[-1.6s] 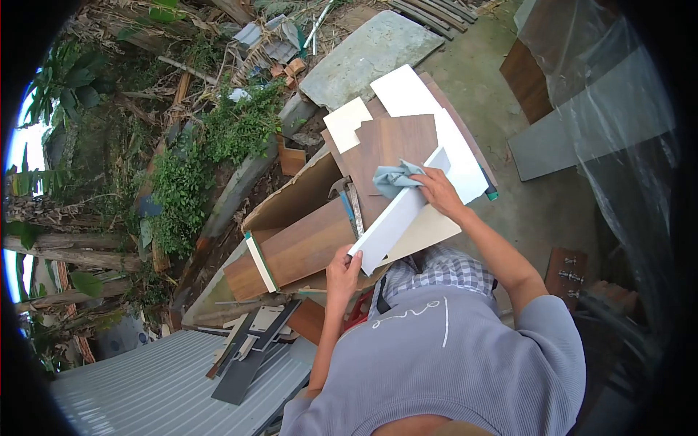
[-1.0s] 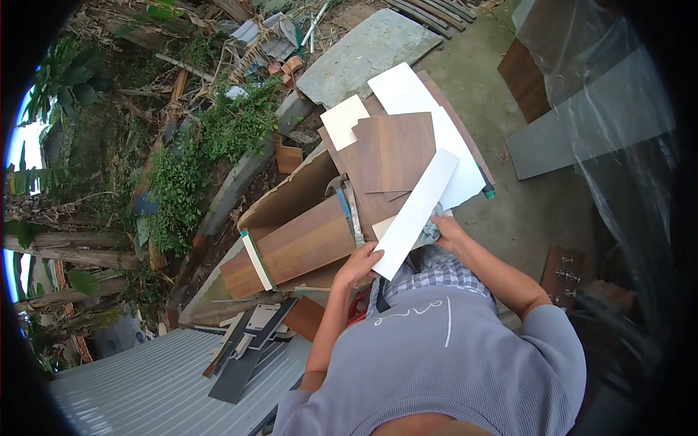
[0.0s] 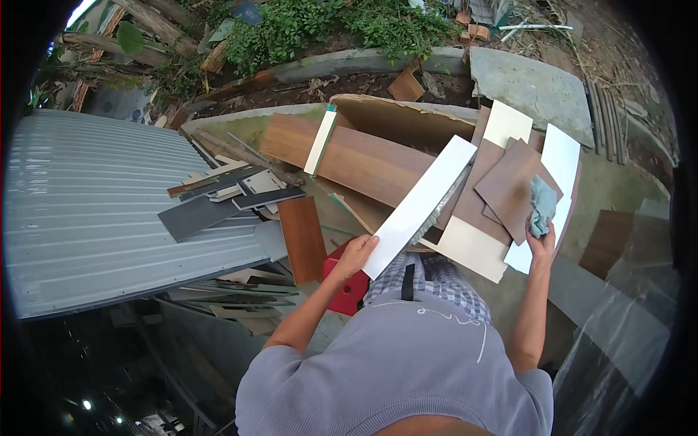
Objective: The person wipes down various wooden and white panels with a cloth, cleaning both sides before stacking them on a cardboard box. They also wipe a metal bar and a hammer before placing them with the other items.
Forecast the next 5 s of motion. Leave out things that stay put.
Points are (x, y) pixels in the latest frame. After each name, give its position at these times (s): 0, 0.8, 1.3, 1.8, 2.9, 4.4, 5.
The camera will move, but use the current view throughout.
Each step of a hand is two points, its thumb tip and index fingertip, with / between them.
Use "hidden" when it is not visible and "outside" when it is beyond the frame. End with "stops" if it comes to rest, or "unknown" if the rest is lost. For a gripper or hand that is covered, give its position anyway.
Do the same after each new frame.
light blue cloth: (542, 205) (430, 188) (403, 147) (409, 157) (518, 251) (546, 211) (498, 230)
narrow white strip panel: (420, 206) (301, 140) (308, 145) stops
square wood-grain panel: (515, 187) (515, 187) (515, 187) (515, 187) (515, 187) (512, 219) (456, 173)
left hand: (377, 236)/(375, 246) (278, 162)/(276, 168) (286, 167)/(282, 166) (393, 165)/(397, 169) (512, 257)/(507, 259) (481, 221)/(485, 222) (412, 187)/(421, 186)
right hand: (546, 218)/(540, 211) (439, 191)/(436, 192) (412, 156)/(404, 154) (425, 169)/(416, 166) (526, 261)/(516, 253) (532, 220)/(540, 215) (494, 230)/(492, 228)

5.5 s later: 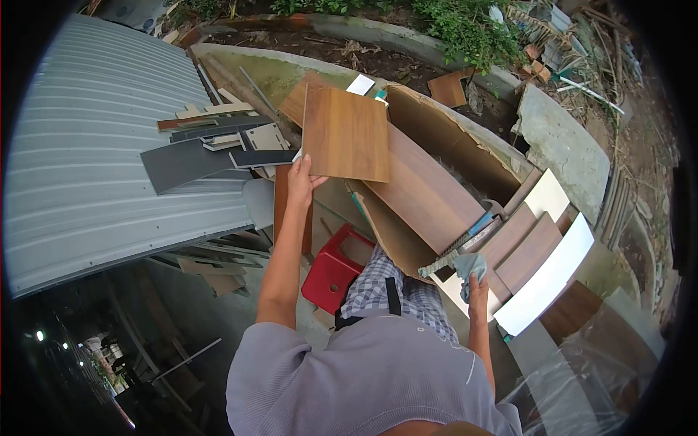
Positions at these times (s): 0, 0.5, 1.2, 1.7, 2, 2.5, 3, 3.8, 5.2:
light blue cloth: (470, 270) (443, 240) (427, 238) (432, 239) (445, 249) (501, 306) (492, 383) (538, 280) (539, 279)
square wood-grain panel: (346, 134) (275, 98) (314, 115) (317, 116) (307, 109) stops
small rectangular wood-grain panel: (529, 253) (529, 253) (529, 253) (529, 253) (529, 253) (529, 253) (529, 253) (530, 247) (509, 290)
left hand: (307, 155)/(315, 154) (234, 110)/(240, 111) (267, 116)/(275, 121) (286, 123)/(280, 136) (302, 159)/(295, 165) (467, 229)/(463, 225) (510, 308)/(501, 304) (513, 263)/(504, 255) (511, 303)/(506, 287)
right hand: (473, 272)/(471, 268) (447, 245)/(449, 243) (432, 245)/(434, 246) (436, 247)/(438, 248) (447, 259)/(452, 256) (499, 319)/(501, 314) (490, 387)/(489, 385) (523, 297)/(532, 290) (514, 294)/(524, 287)

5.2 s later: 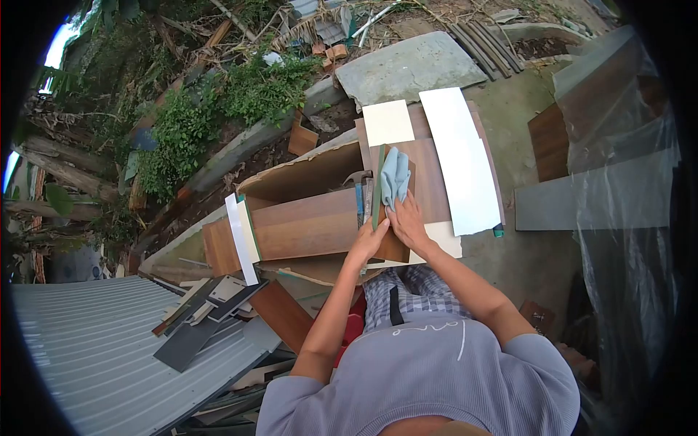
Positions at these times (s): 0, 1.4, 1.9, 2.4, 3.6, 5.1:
light blue cloth: (395, 177) (340, 222) (283, 177) (316, 255) (311, 245) (441, 220)
small rectangular wood-grain panel: (388, 213) (300, 221) (305, 235) (217, 257) (217, 242) (225, 244)
left hand: (386, 219)/(381, 215) (308, 226)/(312, 218) (290, 245)/(296, 234) (208, 256)/(211, 254) (228, 237)/(218, 236) (384, 222)/(383, 224)
right hand: (390, 210)/(394, 196) (374, 239)/(361, 223) (297, 192)/(306, 195) (316, 242)/(325, 251) (311, 233)/(319, 239) (450, 237)/(458, 220)

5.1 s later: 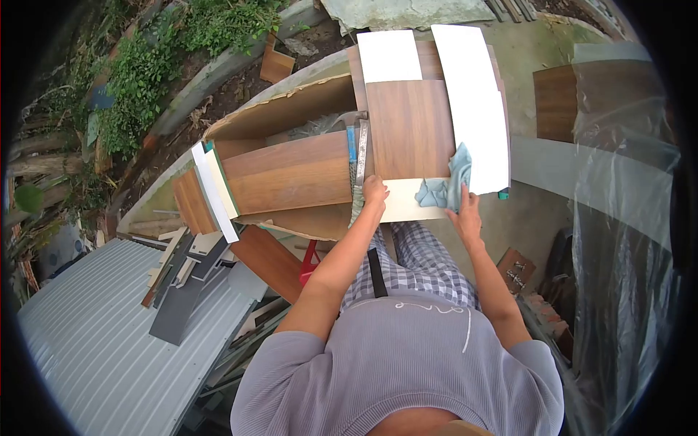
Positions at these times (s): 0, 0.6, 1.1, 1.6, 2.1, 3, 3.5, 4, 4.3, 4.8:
light blue cloth: (450, 183) (434, 182) (438, 186) (402, 169) (405, 100) (441, 181) (433, 191) (452, 160) (468, 162) (487, 102)
large square wood-grain panel: (409, 129) (409, 130) (415, 130) (418, 144) (411, 184) (369, 116) (352, 165) (332, 176) (314, 188) (367, 222)
left hand: (382, 177)/(379, 176) (384, 176)/(381, 177) (391, 168)/(389, 178) (386, 183)/(385, 168) (364, 226)/(366, 207) (343, 185)/(309, 157) (344, 201)/(334, 174) (327, 220)/(323, 194) (303, 233)/(300, 206) (329, 240)/(327, 218)
right hand: (460, 205)/(470, 187) (446, 196)/(450, 171) (451, 199)/(450, 171) (419, 201)/(412, 178) (409, 111)/(414, 89) (428, 194)/(428, 190) (429, 218)/(434, 189) (490, 147)/(462, 134) (500, 147)/(472, 136) (511, 87)/(474, 86)

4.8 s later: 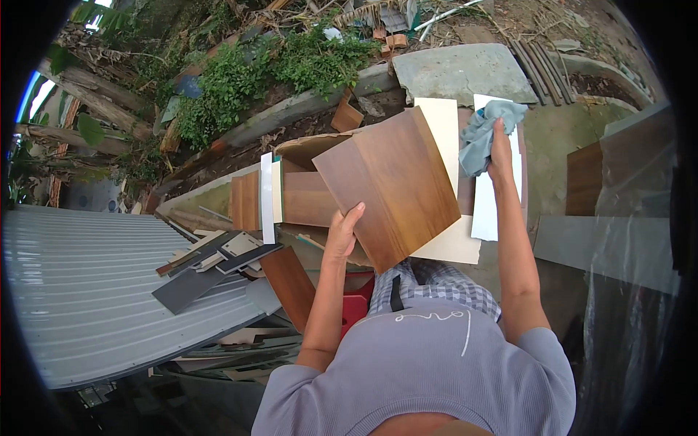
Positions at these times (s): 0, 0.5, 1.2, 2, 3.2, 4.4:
light blue cloth: (485, 133) (420, 224) (386, 224) (379, 238) (434, 256) (488, 334)
large square wood-grain panel: (390, 187) (341, 193) (249, 198) (262, 196) (267, 199) (267, 199)
wide white panel: (487, 185) (487, 185) (487, 185) (487, 185) (487, 185) (499, 169)
left hand: (362, 205)/(364, 195) (319, 201)/(324, 195) (255, 220)/(260, 211) (275, 213)/(287, 207) (349, 216)/(359, 217) (482, 206)/(479, 211)
right hand: (500, 120)/(478, 124) (417, 199)/(415, 211) (389, 204)/(391, 212) (382, 216)/(388, 227) (441, 244)/(441, 252) (504, 332)/(495, 334)

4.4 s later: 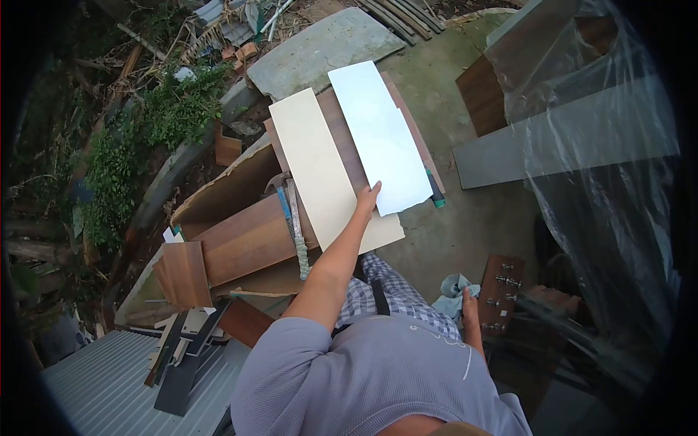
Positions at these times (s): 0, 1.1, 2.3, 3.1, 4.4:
light blue cloth: (453, 296) (342, 175) (411, 129) (362, 156) (232, 177)
wide white panel: (381, 136) (301, 172) (297, 242) (293, 275) (239, 211)
left hand: (380, 182)/(380, 188) (281, 244)/(286, 232) (245, 295)/(254, 283) (236, 311)/(245, 301) (171, 317)/(183, 280)
right hand: (466, 287)/(459, 292) (341, 174)/(345, 163) (441, 108)/(417, 101) (341, 142)/(336, 132) (214, 203)/(225, 174)

